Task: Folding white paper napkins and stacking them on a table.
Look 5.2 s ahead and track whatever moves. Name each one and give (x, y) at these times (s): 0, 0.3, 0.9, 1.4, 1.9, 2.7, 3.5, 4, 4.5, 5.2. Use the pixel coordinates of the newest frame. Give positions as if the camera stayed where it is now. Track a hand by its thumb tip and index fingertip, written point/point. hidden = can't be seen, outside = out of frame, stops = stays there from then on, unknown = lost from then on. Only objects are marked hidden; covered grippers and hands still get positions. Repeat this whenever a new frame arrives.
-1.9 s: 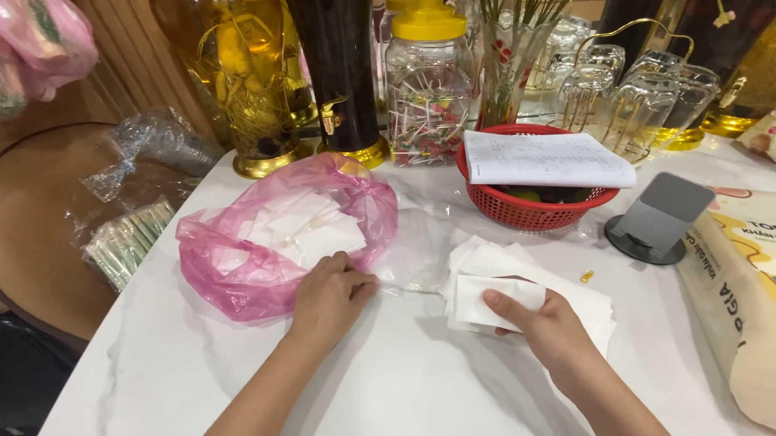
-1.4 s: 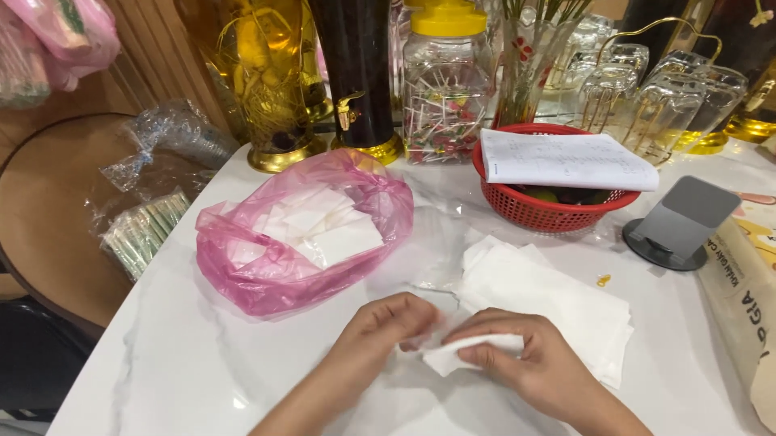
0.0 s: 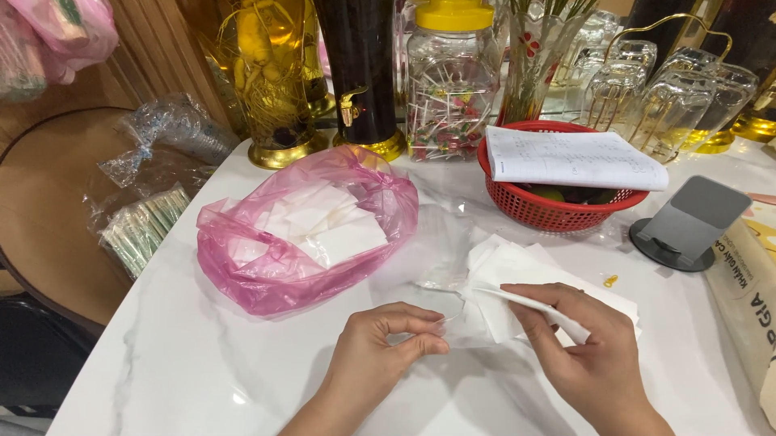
white paper napkin: (531, 311) (515, 324) (512, 322) (504, 328) (503, 345) (489, 373) (447, 410) (440, 402) (459, 356) (326, 210)
small clear plastic sleeve: (467, 327) (466, 332) (448, 370) (446, 362) (441, 361) (461, 399) (442, 414) (442, 404) (457, 357) (325, 211)
left hand: (447, 341)/(447, 337) (449, 346)/(450, 345) (458, 362)/(468, 364) (453, 337)/(463, 345) (448, 331)/(460, 336) (461, 399)/(480, 382) (463, 390)/(464, 396) (454, 406)/(455, 317) (441, 357)/(440, 304) (310, 220)/(315, 206)
right hand: (522, 308)/(507, 294) (503, 323)/(488, 300) (476, 324)/(484, 314) (470, 332)/(473, 338) (469, 347)/(455, 341) (491, 343)/(491, 366) (477, 385)/(460, 385) (473, 377)/(455, 374) (497, 307)/(497, 283) (560, 291)/(568, 275)

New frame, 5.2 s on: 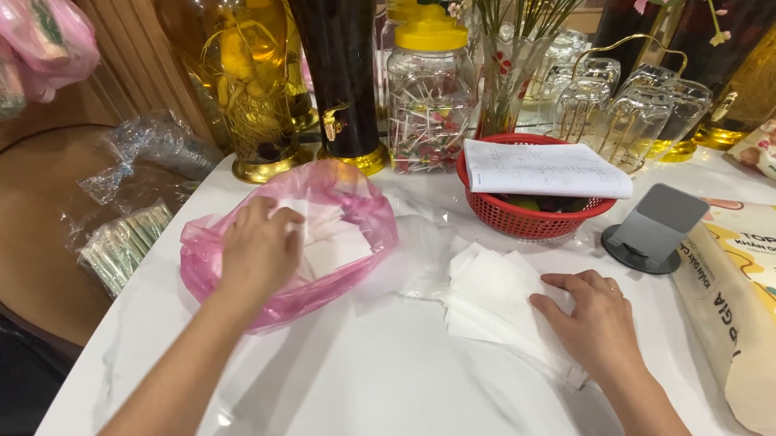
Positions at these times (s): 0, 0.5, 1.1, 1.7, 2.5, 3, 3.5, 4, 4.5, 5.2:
white paper napkin: (309, 224) (297, 235) stops
white paper napkin: (521, 303) (411, 318) (436, 372) (432, 382) (432, 360) (433, 336) (434, 345) (441, 353) (428, 337) (478, 330)
left hand: (294, 233)/(299, 220) (431, 324)/(447, 331) (411, 333)/(423, 329) (391, 338)/(425, 332) (412, 340)/(420, 345) (415, 343)/(425, 327) (408, 342)/(420, 333) (428, 352)/(427, 325) (408, 329)/(403, 303) (384, 307)/(373, 292)
right hand: (537, 296)/(545, 280) (434, 361)/(430, 350) (456, 340)/(454, 347) (472, 341)/(444, 324) (465, 330)/(456, 305) (454, 348)/(444, 321) (457, 338)/(444, 329) (451, 341)/(453, 337) (474, 361)/(431, 335) (469, 321)/(472, 324)

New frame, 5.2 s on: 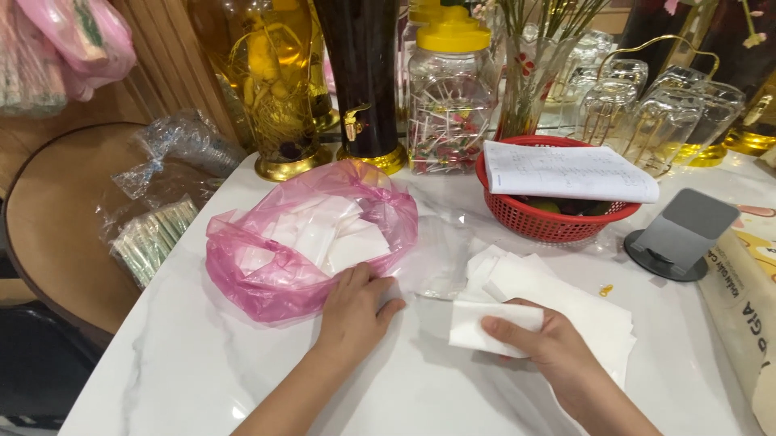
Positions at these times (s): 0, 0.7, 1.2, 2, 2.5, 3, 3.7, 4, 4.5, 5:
white paper napkin: (495, 328) (459, 362) (485, 336) (533, 321) (504, 325) (501, 335) (497, 352) (480, 356) (481, 378) (449, 403)
small clear plastic sleeve: (410, 269) (424, 350) (429, 339) (468, 337) (461, 339) (428, 374) (436, 374) (438, 380) (461, 401) (441, 412)
left hand: (398, 304)/(388, 289) (428, 304)/(433, 332) (419, 305)/(436, 312) (438, 339)/(445, 345) (445, 343)/(450, 335) (449, 337)/(457, 344) (450, 340)/(462, 341) (461, 353)/(460, 360) (460, 405)/(475, 385) (465, 398)/(464, 398)
right hand: (485, 320)/(488, 324) (453, 368)/(442, 360) (478, 338)/(465, 325) (509, 317)/(512, 324) (485, 328)/(492, 313) (471, 342)/(472, 338) (460, 353)/(455, 346) (476, 342)/(472, 347) (490, 354)/(472, 336) (454, 376)/(445, 386)

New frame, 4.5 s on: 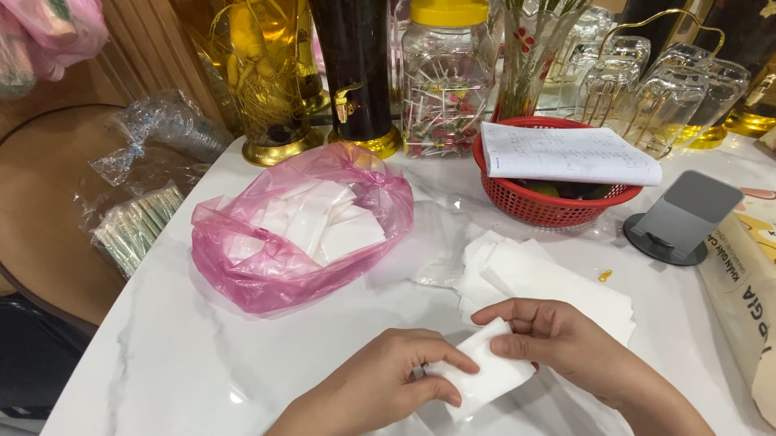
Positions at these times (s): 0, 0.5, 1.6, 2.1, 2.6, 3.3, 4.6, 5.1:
white paper napkin: (483, 369) (448, 396) (415, 421) (452, 379) (385, 239) (332, 240) stops
white paper napkin: hidden hidden hidden (548, 292) (548, 292) (548, 292) (461, 345) (466, 372)
small clear plastic sleeve: (462, 392) (440, 405) (420, 421) (452, 379) (383, 242) (332, 240) stops
left hand: (461, 398)/(476, 377) (467, 391)/(465, 392) (469, 412)/(470, 398) (463, 390)/(462, 316) (354, 250)/(352, 232) (387, 276)/(387, 248) (431, 319)/(446, 315) (412, 329)/(434, 339)
right hand: (491, 344)/(472, 325) (454, 367)/(444, 377) (433, 426)/(438, 434) (453, 337)/(452, 305) (564, 269)/(554, 268) (575, 283)/(577, 269) (472, 320)/(456, 325) (501, 323)/(470, 327)

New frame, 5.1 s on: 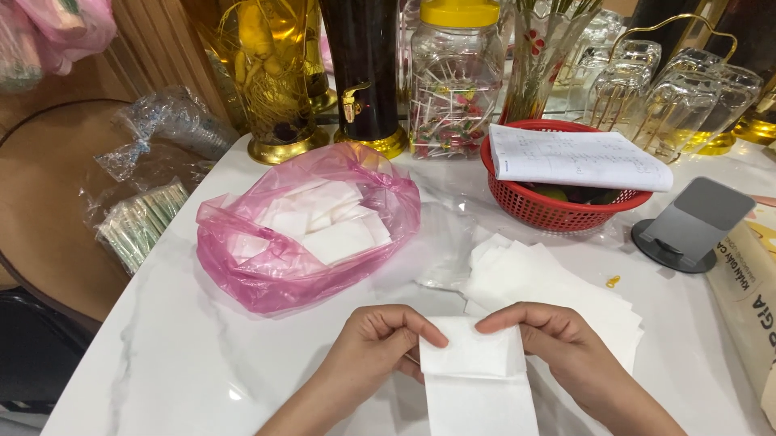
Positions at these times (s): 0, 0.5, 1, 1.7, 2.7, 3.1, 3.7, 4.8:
white paper napkin: (475, 378) (475, 377) (461, 362) (456, 319) (465, 337) (526, 305) (524, 313) (482, 351)
small clear plastic sleeve: hidden hidden hidden hidden hidden (413, 260) (413, 264) (438, 348)
left hand: (420, 332)/(442, 343) (449, 342)/(451, 348) (448, 337)/(463, 335) (439, 336)/(442, 308) (448, 331)/(445, 310) (402, 300)/(385, 266) (399, 283)/(401, 285) (444, 305)/(470, 315)
right hand: (510, 328)/(478, 332) (512, 328)/(489, 342) (519, 313)/(485, 331) (478, 336)/(464, 306) (478, 330)/(475, 322) (514, 298)/(505, 294) (510, 300)/(502, 294) (473, 344)/(460, 347)

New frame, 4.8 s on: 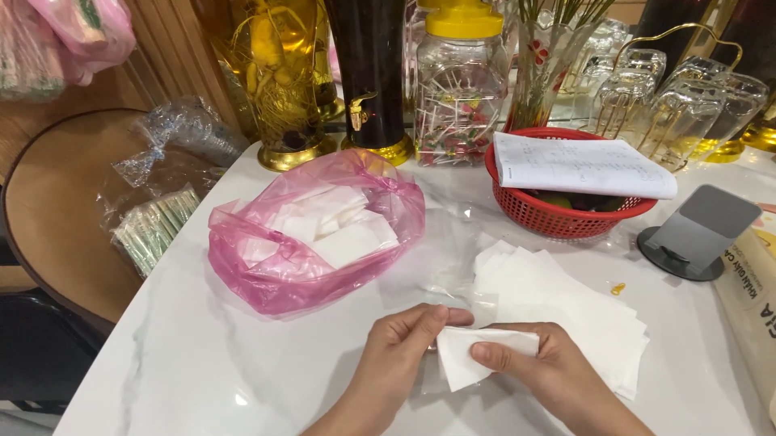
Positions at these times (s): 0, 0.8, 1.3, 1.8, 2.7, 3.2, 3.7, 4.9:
white paper napkin: (483, 355) (554, 313) (526, 317) (520, 321) (521, 341) (515, 344) (500, 354) (481, 387)
small clear plastic sleeve: (439, 351) (461, 328) (478, 342) (472, 344) (457, 358) (458, 362) (454, 373) (461, 406)
left hand: (445, 309)/(470, 319) (457, 339)/(454, 333) (465, 356)/(466, 348) (466, 353)/(466, 346) (467, 340)/(473, 353) (472, 346)/(468, 368) (483, 360)/(474, 371) (476, 387)/(480, 384)
right hand: (474, 348)/(461, 351) (535, 299)/(533, 300) (514, 312)/(520, 326) (485, 333)/(489, 294) (492, 340)/(474, 330) (485, 339)/(486, 344) (484, 350)/(478, 346) (497, 359)/(517, 388)

